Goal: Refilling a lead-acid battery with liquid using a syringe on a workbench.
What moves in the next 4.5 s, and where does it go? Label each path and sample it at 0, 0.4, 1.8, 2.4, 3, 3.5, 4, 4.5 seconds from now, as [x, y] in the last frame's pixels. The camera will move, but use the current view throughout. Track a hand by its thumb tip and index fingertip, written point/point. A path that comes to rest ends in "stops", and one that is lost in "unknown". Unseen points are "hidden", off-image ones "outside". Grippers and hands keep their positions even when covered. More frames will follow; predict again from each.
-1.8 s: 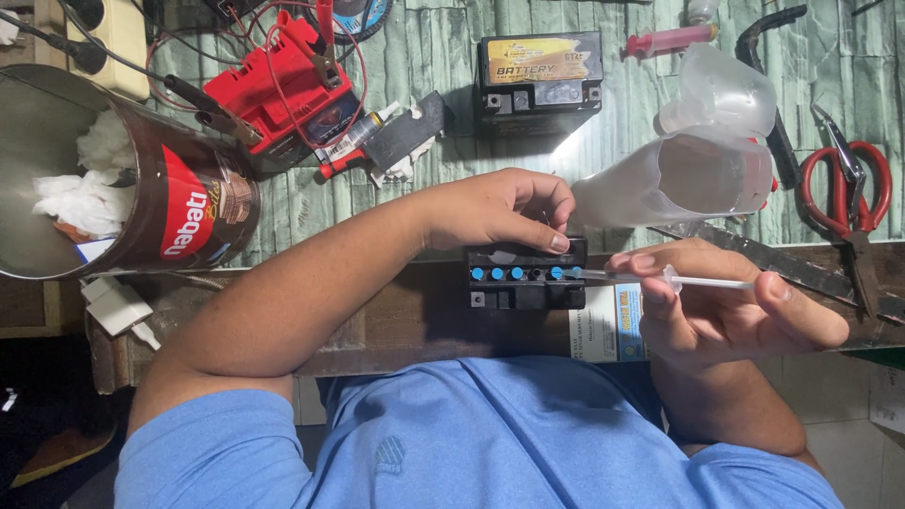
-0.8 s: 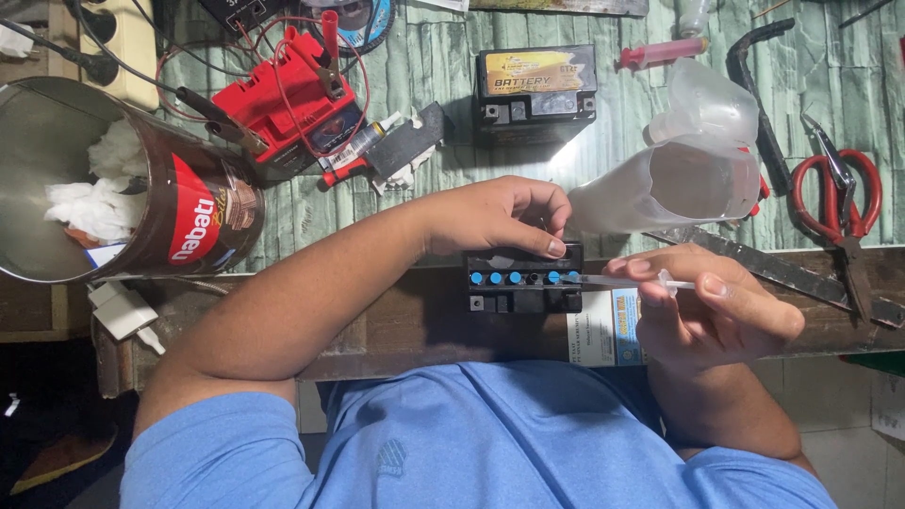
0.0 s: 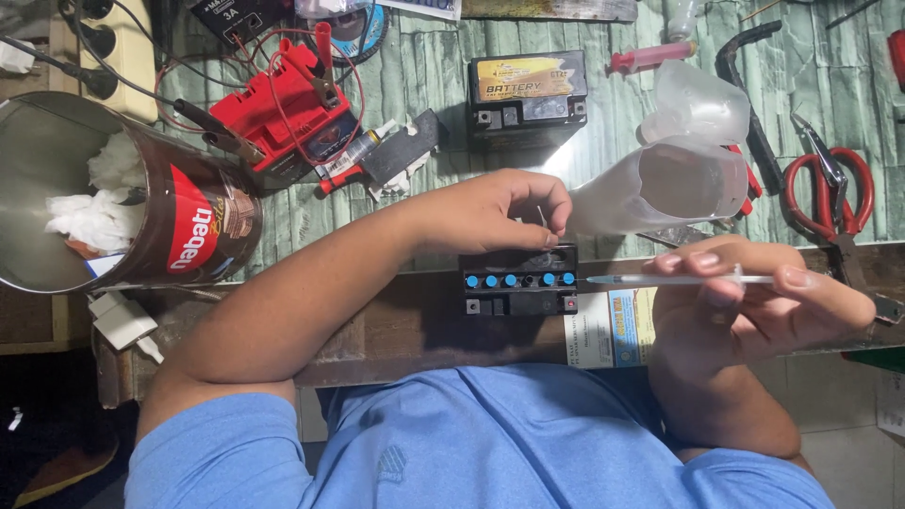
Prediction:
thin clear syringe with white plunger: [682, 280] [812, 279] [663, 232] [660, 238] [659, 243] [660, 249] [662, 257] [714, 267]
left hand: [553, 242]/[555, 235] [523, 191]/[551, 185] [651, 242]/[669, 222] [643, 230]/[656, 228] [661, 250]/[656, 231] [659, 248]/[657, 230] [656, 247]/[657, 230] [652, 234]/[644, 205]
right hand: [727, 272]/[789, 288] [875, 315]/[899, 311] [655, 277]/[686, 288] [650, 290]/[673, 310] [650, 306]/[672, 331] [652, 316]/[674, 344] [656, 313]/[687, 351] [707, 252]/[794, 302]

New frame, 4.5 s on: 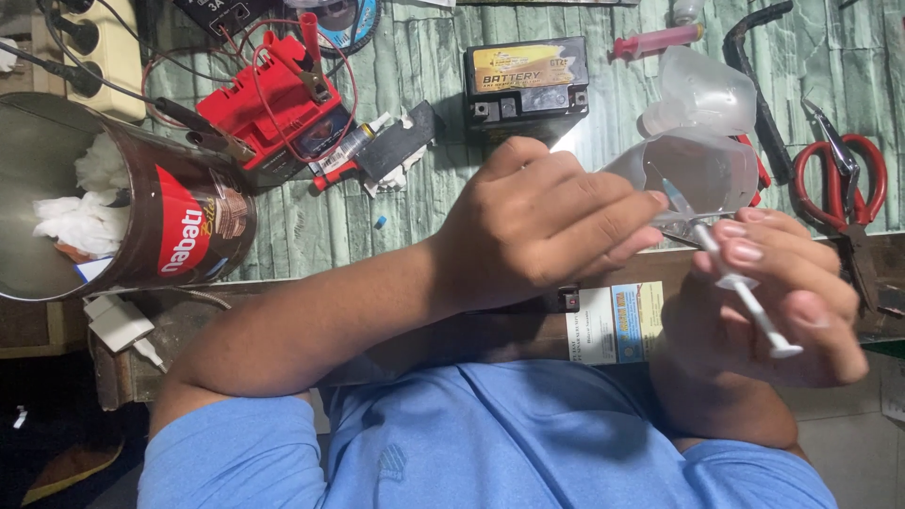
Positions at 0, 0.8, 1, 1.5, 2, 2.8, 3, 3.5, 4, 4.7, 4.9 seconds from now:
thin clear syringe with white plunger: [723, 264] [867, 170] [863, 187] [696, 284] [644, 281] [623, 281] [616, 281] [644, 284] [754, 319] [760, 264] [740, 235]
left hand: [658, 231]/[649, 201] [544, 214]/[462, 206] [522, 255]/[461, 210] [518, 252]/[456, 216] [520, 252]/[458, 215] [523, 252]/[460, 215] [523, 251]/[460, 215] [524, 250]/[460, 216] [524, 247]/[461, 216] [529, 267]/[478, 247] [563, 248]/[512, 226]
right hand: [715, 248]/[808, 302] outside/[896, 181] outside [683, 279]/[818, 303] [632, 277]/[743, 293] [630, 282]/[691, 286] [626, 283]/[676, 285] [670, 289]/[726, 288] [785, 358]/[850, 392] [793, 385]/[769, 351] [804, 300]/[771, 265]

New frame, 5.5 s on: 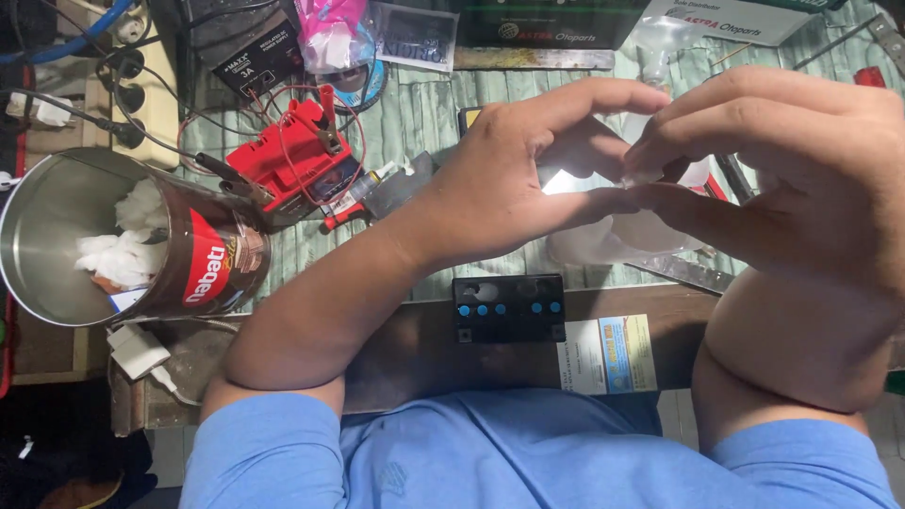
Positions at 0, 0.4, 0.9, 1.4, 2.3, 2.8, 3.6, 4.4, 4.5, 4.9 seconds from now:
thin clear syringe with white plunger: [631, 181] [628, 166] [634, 159] [642, 156] [649, 156] [652, 160] [652, 154] [640, 149] [637, 144] [649, 150]
left hand: [647, 208]/[662, 107] [641, 197]/[656, 97] [640, 193]/[655, 103] [642, 192]/[650, 108] [644, 194]/[655, 121] [649, 199]/[658, 124] [644, 193]/[657, 93] [640, 188]/[646, 81] [644, 190]/[642, 78] [658, 191]/[658, 84]
right hand: [631, 187]/[640, 157] [623, 160]/[643, 152] [620, 150]/[654, 125] [623, 139]/[670, 120] [641, 134]/[695, 106] [650, 133]/[709, 102] [659, 123]/[717, 80] [634, 152]/[680, 72] [618, 167]/[663, 68] [648, 164]/[674, 92]

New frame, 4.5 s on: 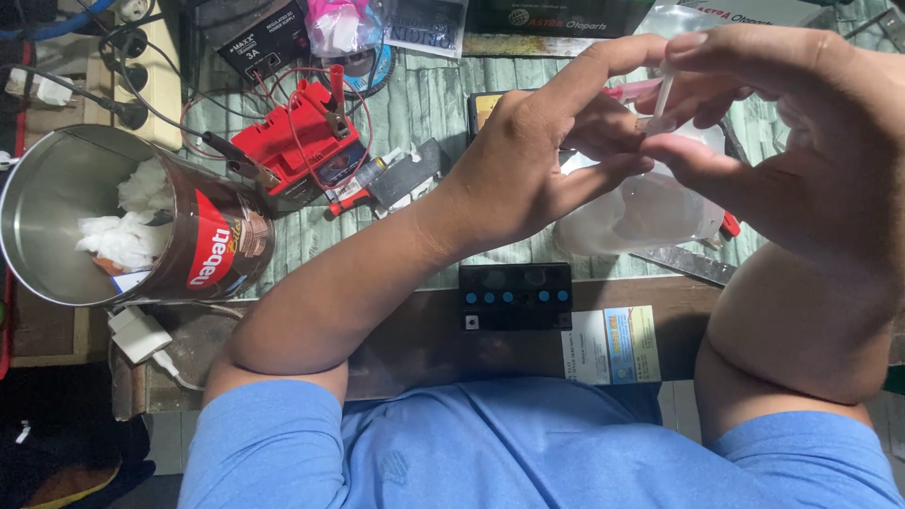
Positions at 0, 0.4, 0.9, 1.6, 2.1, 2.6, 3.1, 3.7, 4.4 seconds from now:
thin clear syringe with white plunger: [655, 124] [668, 130] [742, 202] [575, 280] [565, 285] [560, 281] [557, 279] stops
left hand: [659, 173]/[663, 55] [674, 173]/[681, 60] [687, 214]/[700, 109] [544, 285]/[554, 285] [535, 282]/[552, 290] [533, 278]/[549, 288] [534, 277]/[544, 286] [533, 268]/[549, 286] [534, 269]/[547, 282]
right hand: [634, 149]/[685, 45] [664, 146]/[696, 70] [740, 204]/[742, 168] [618, 291]/[609, 275] [609, 291]/[592, 288] [600, 287]/[590, 289] [597, 284]/[593, 291] [578, 287]/[582, 276] [583, 290]/[589, 272]

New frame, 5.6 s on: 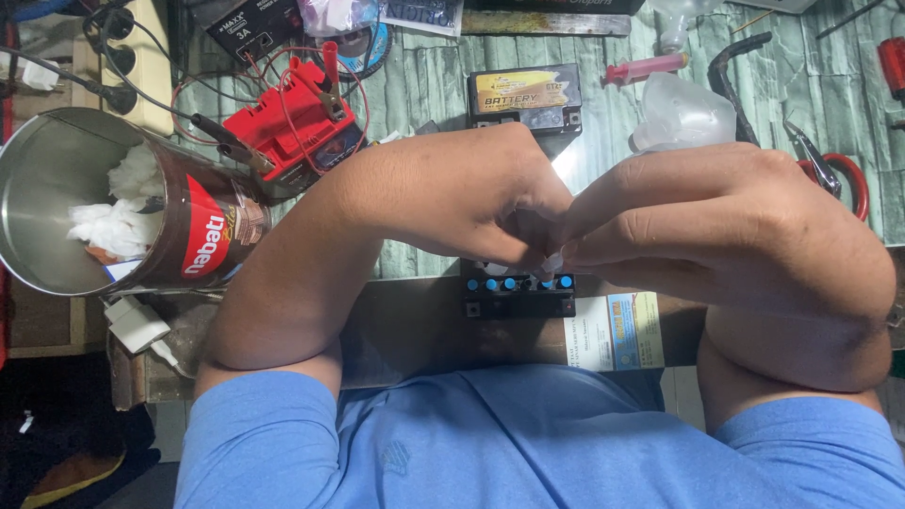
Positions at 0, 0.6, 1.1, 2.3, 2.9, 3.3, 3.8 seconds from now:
thin clear syringe with white plunger: [553, 260] [549, 263] [568, 265] [681, 146] [670, 134] [669, 139] [669, 143]
left hand: [546, 264]/[528, 259] [538, 260]/[543, 268] [548, 257]/[564, 276] [672, 164]/[704, 126] [670, 156]/[669, 139] [669, 160]/[674, 140] [665, 167]/[676, 142]
right hand: [583, 275]/[581, 260] [581, 283]/[562, 260] [601, 282]/[591, 268] [673, 168]/[695, 126] [658, 144]/[730, 103] [667, 133]/[746, 99] [675, 132]/[762, 87]

